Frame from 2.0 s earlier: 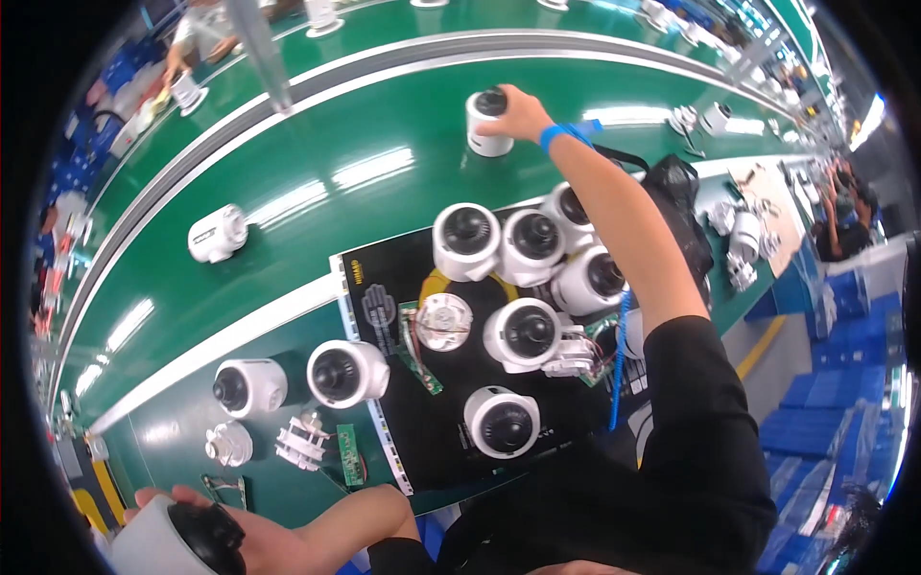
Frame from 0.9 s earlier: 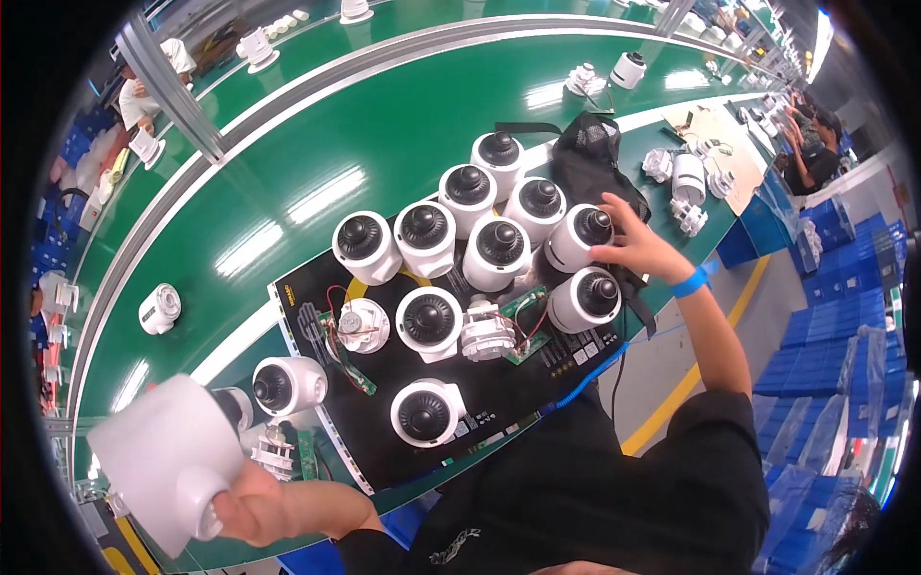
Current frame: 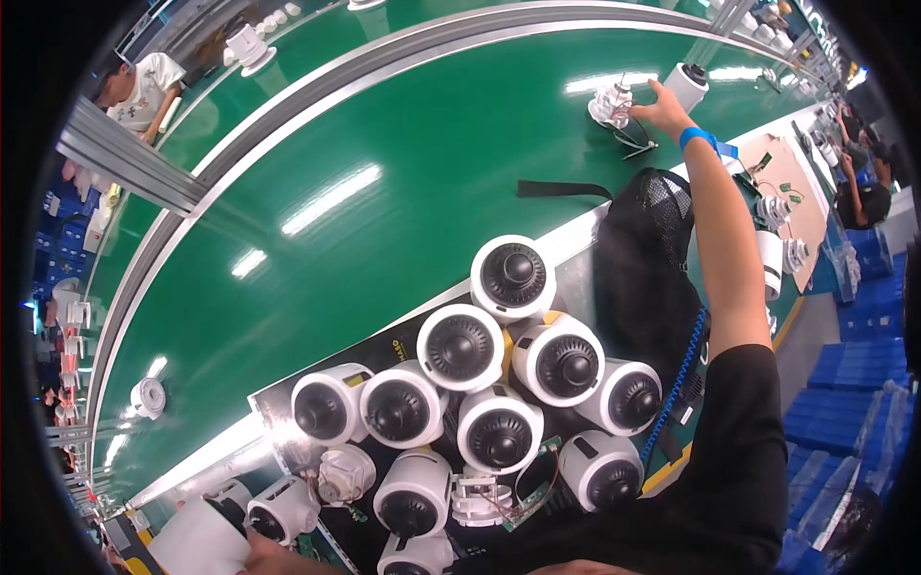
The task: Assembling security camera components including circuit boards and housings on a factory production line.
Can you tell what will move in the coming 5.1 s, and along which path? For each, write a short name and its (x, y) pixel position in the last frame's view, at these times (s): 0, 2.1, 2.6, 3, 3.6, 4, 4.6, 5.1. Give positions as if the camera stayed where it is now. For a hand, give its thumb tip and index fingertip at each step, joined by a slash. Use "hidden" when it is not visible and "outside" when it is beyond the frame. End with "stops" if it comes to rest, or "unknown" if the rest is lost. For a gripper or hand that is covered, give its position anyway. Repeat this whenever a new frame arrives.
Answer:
white cylindrical camera housing: (199, 540) hidden hidden outside outside outside outside outside
white motor module with wired circuit boards: (612, 105) (343, 555) stops
white camera with black dome: (685, 86) (685, 86) (685, 86) (685, 86) (685, 86) (685, 86) (685, 86) (522, 93)
right hand: (625, 112)/(643, 79) (367, 560)/(321, 539) outside/(320, 549) (727, 182)/(711, 162) (333, 513)/(298, 512) (355, 562)/(326, 551) (562, 67)/(606, 36) (530, 91)/(569, 45)

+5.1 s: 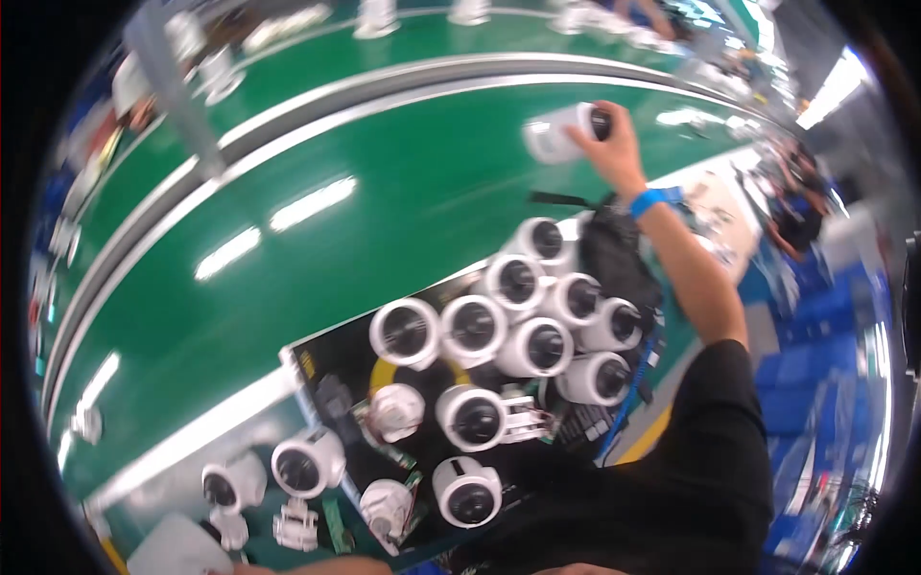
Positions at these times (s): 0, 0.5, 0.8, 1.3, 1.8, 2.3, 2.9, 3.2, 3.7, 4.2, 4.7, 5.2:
white cylindrical camera housing: (178, 551) hidden outside outside outside (384, 565) (381, 559) (381, 549) (388, 541) (382, 564) (372, 564) (370, 559)
white motor module with wired circuit boards: (386, 507) (386, 507) (386, 507) (386, 507) (386, 507) (391, 457) (359, 509) (355, 515) (352, 516) (345, 545) (346, 526) (348, 529)
white camera with black dome: (566, 132) outside (270, 569) stops
right hand: (572, 132)/(599, 106) outside outside/(251, 567) (417, 547)/(404, 544) (417, 490)/(407, 487) (427, 446)/(406, 436) (420, 472)/(404, 471) (428, 485)/(408, 480) (424, 474)/(377, 473) (429, 532)/(422, 516) (409, 534)/(408, 526) (408, 541)/(406, 533)

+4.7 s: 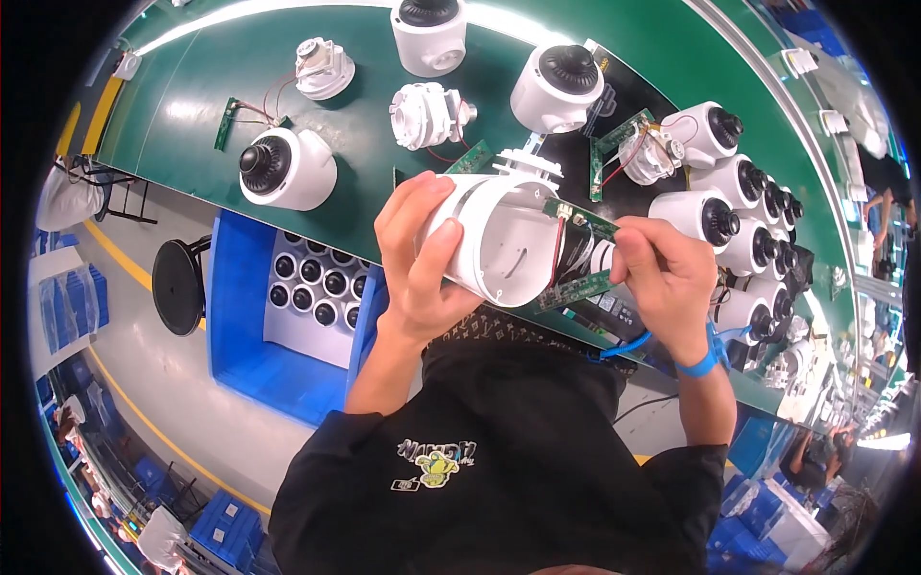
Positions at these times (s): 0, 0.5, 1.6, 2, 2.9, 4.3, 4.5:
white cylindrical camera housing: (492, 239) (485, 235) (481, 237) (458, 228) (453, 244) (463, 259) (457, 260)
white motor module with wired circuit boards: (528, 167) (531, 171) (532, 191) (528, 199) (548, 252) (547, 223) (539, 220)
left hand: (505, 249)/(454, 212) (489, 243)/(483, 232) (491, 257)/(453, 212) (475, 252)/(416, 201) (476, 267)/(401, 204) (469, 271)/(461, 252) (464, 272)/(454, 252)
right hand: (614, 236)/(608, 231) (600, 243)/(606, 233) (596, 255)/(559, 196) (618, 269)/(601, 262) (560, 309)/(563, 305) (501, 323)/(513, 206) (494, 320)/(502, 213)

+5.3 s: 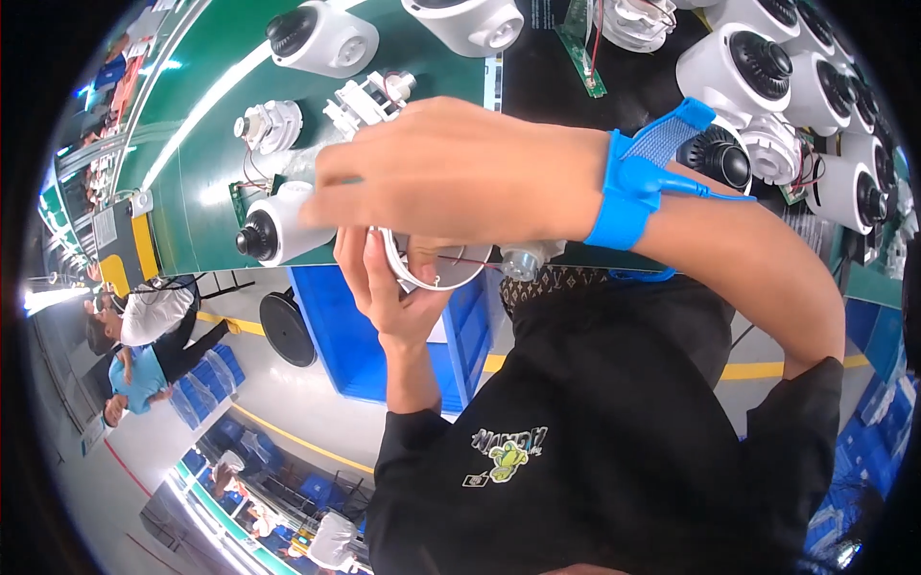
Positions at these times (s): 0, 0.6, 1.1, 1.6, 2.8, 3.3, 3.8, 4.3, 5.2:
white cylindrical camera housing: (432, 256) (398, 242) (556, 246) (542, 241) (691, 276) (692, 276) (718, 287) (707, 291) (693, 291)
white motor module with wired circuit boards: (527, 256) (566, 243) (688, 219) (536, 261) (689, 312) (688, 347) (707, 356) (712, 378) (678, 326)
left hand: (461, 248)/(369, 220) (460, 250)/(299, 237) (551, 298)/(532, 179) (504, 175)/(576, 166) (721, 337)/(760, 242) (677, 389)/(753, 375) (686, 405)/(737, 363) (727, 392)/(748, 388) (675, 374)/(733, 278)
right hand: (426, 233)/(333, 206) (620, 275)/(519, 176) (702, 256)/(680, 245) (670, 360)/(755, 196) (628, 322)/(722, 238) (656, 310)/(714, 260) (689, 299)/(749, 279) (677, 308)/(743, 282) (647, 325)/(716, 252)

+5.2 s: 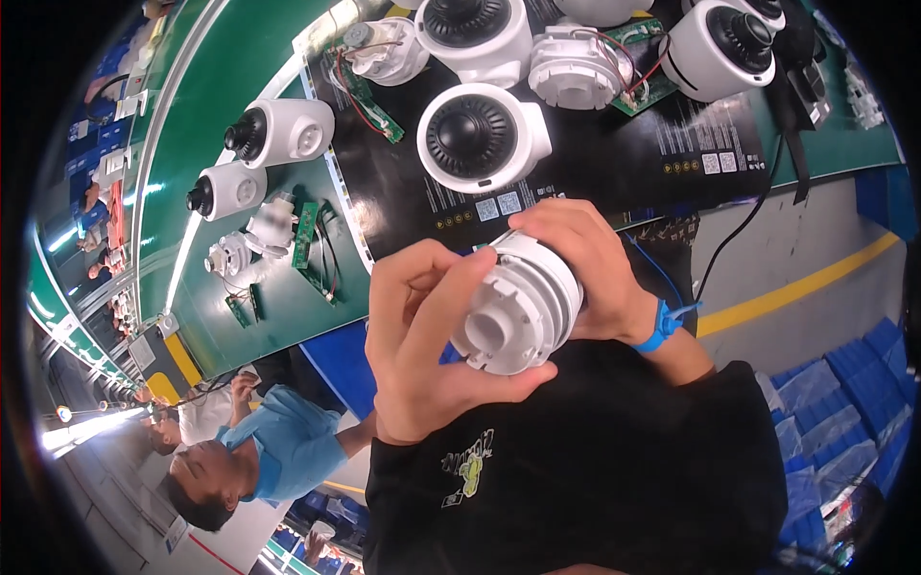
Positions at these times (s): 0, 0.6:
left hand: (538, 360)/(499, 257) (560, 363)/(505, 246)
right hand: (515, 317)/(525, 226) (517, 339)/(512, 228)

